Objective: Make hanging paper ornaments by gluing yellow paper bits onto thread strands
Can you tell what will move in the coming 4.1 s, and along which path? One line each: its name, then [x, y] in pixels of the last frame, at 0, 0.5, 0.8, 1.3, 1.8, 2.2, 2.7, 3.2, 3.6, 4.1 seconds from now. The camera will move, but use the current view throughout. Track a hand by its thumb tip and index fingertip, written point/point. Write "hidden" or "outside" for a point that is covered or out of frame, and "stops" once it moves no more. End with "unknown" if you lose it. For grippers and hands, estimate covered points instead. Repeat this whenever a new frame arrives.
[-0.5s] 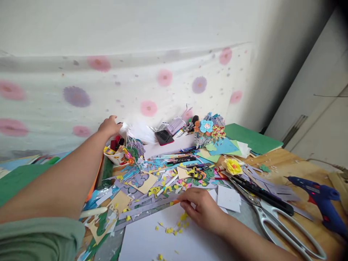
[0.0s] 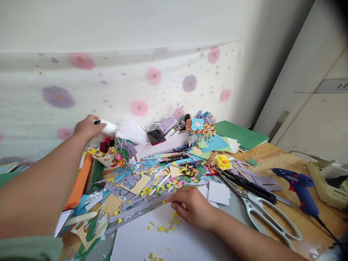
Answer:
white thread spool: [97, 140] [59, 173] [142, 203] [143, 217] [115, 219] [84, 216] [30, 230] [67, 257] outside outside
large silver scissors: [249, 199] [249, 199] [249, 199] [249, 199] [249, 199] [249, 199] [249, 199] [249, 199] [249, 199] [255, 206]
right hand: [173, 205]/[167, 206] [168, 214]/[163, 212] [147, 222]/[143, 209] [157, 212]/[147, 210] [148, 234]/[154, 231] [162, 208]/[167, 211] [181, 178]/[182, 181] [226, 186]/[226, 190] [254, 207]/[251, 208] [264, 215]/[262, 206]

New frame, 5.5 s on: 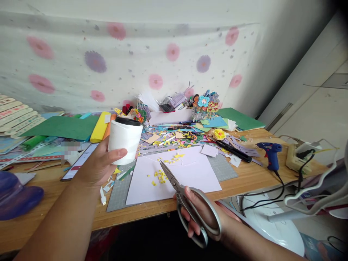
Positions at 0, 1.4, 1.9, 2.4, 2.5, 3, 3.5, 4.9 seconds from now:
white thread spool: [125, 141] [120, 105] [121, 107] [127, 107] stops
large silver scissors: [185, 199] hidden hidden [214, 165] [222, 164] [240, 155] [238, 156] [238, 156]
white thread strand: hidden hidden [181, 162] [181, 162] [181, 162] [181, 162] hidden [151, 152]
left hand: [128, 149]/[131, 129] [116, 109]/[120, 100] [124, 107]/[123, 100] [129, 109]/[125, 104] [127, 108]/[122, 102] [144, 137]/[145, 136] [158, 152]/[160, 152] [148, 140]/[148, 143]

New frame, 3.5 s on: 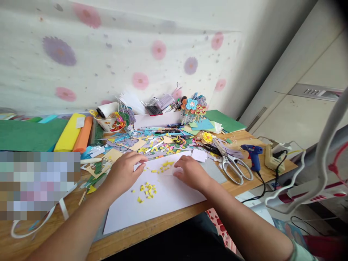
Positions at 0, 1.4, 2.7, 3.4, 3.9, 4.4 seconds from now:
white thread strand: hidden [135, 165] [108, 160] [132, 157] [136, 157] [148, 162]
left hand: [145, 164]/[147, 164] [131, 153]/[132, 156] [106, 145]/[104, 148] [129, 157]/[129, 162] [135, 161]/[135, 166] [138, 163]/[137, 168]
right hand: [178, 174]/[176, 170] [142, 162]/[145, 163] [137, 179]/[130, 185] [135, 154]/[140, 152] [132, 156]/[137, 155] [161, 162]/[160, 163]

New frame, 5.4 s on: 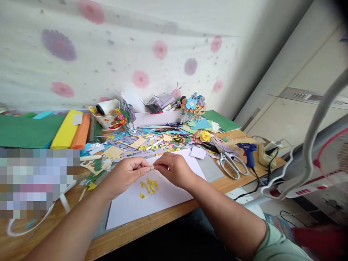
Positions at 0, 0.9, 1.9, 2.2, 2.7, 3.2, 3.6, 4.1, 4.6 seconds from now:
blue hot glue gun: [249, 151] [252, 142] [156, 140] [158, 143] [159, 147] [158, 148] stops
right hand: [155, 168]/[152, 168] [242, 149]/[246, 150] [154, 153]/[156, 152] [158, 155]/[157, 154] [157, 161]/[156, 160] [156, 163]/[155, 162] [155, 163]/[155, 161] [153, 163]/[159, 163] [152, 163]/[159, 164]

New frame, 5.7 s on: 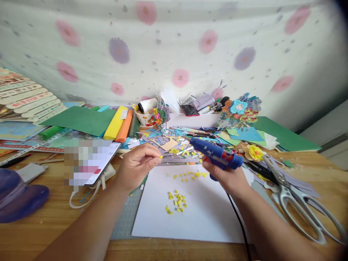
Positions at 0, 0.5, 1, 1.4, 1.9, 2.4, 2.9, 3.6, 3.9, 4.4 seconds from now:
blue hot glue gun: [217, 154] outside outside outside stops
white thread strand: hidden hidden hidden hidden hidden [180, 159] [175, 168] [173, 169] [169, 164] [167, 159]
small yellow paper bit: [161, 157] [162, 159] [161, 160] [159, 160] [150, 154] [163, 161] [172, 173] [174, 173] [172, 171] [170, 172]
left hand: [160, 157]/[160, 160] [160, 157]/[159, 160] [161, 162]/[160, 163] [160, 163]/[158, 163] [151, 157]/[148, 157] [164, 164]/[162, 166] [172, 176]/[170, 174] [175, 176]/[173, 174] [172, 173]/[171, 170] [169, 173]/[170, 169]
right hand: [202, 164]/[206, 163] [309, 180]/[313, 186] unknown

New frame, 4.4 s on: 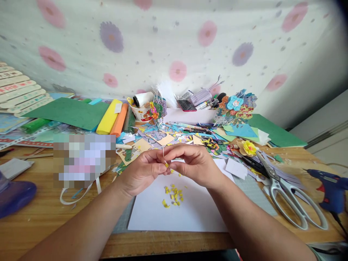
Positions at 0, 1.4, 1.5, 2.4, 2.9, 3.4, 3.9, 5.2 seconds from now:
small yellow paper bit: [167, 166] [166, 161] [166, 161] hidden hidden [165, 154] hidden hidden
left hand: [166, 168]/[167, 164] [166, 160]/[168, 159] [165, 160]/[168, 160] [168, 160]/[166, 167] [165, 159]/[161, 167] [162, 149]/[166, 156] [160, 148]/[168, 153] [161, 148]/[160, 150]
right hand: [169, 167]/[165, 163] [166, 165]/[159, 158] [167, 163]/[159, 159] [167, 164]/[166, 151] [166, 158]/[162, 153] [172, 153]/[167, 156] [170, 155]/[164, 157] [177, 185]/[177, 190]

